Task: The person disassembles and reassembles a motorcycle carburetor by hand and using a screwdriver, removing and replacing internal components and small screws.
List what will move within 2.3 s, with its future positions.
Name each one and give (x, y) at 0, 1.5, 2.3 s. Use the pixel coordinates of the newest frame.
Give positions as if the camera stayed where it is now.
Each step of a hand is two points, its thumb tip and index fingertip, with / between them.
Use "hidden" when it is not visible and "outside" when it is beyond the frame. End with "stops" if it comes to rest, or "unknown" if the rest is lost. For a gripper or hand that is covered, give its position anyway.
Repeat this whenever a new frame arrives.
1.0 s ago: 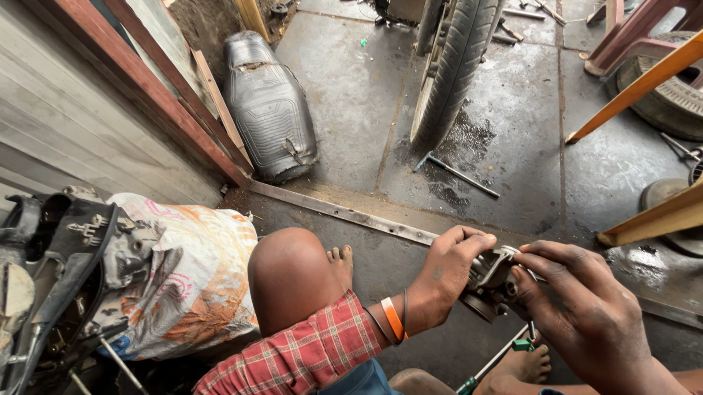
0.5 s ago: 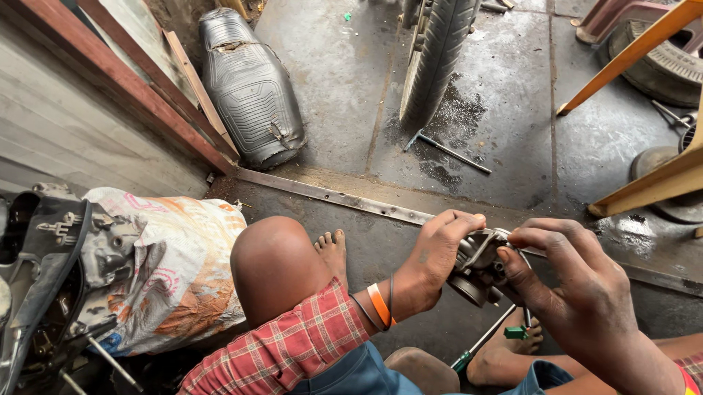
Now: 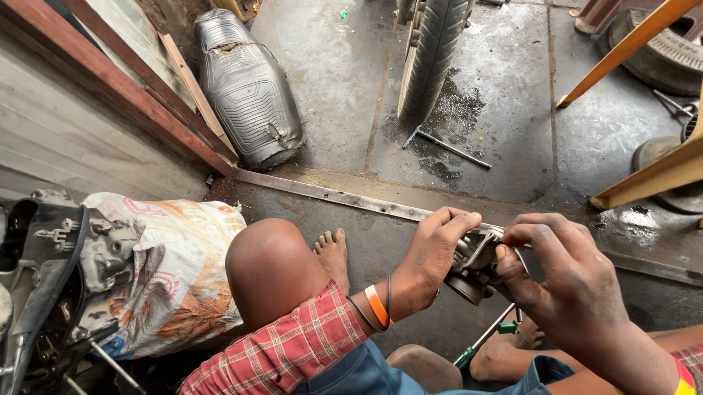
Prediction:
metal motorcycle carburetor: (476, 263) (468, 239) (464, 235)
left hand: (474, 211)/(483, 222) (478, 213)/(465, 201) (471, 214)/(463, 198)
right hand: (501, 253)/(511, 238) (508, 272)/(507, 256) (494, 262)/(485, 272)

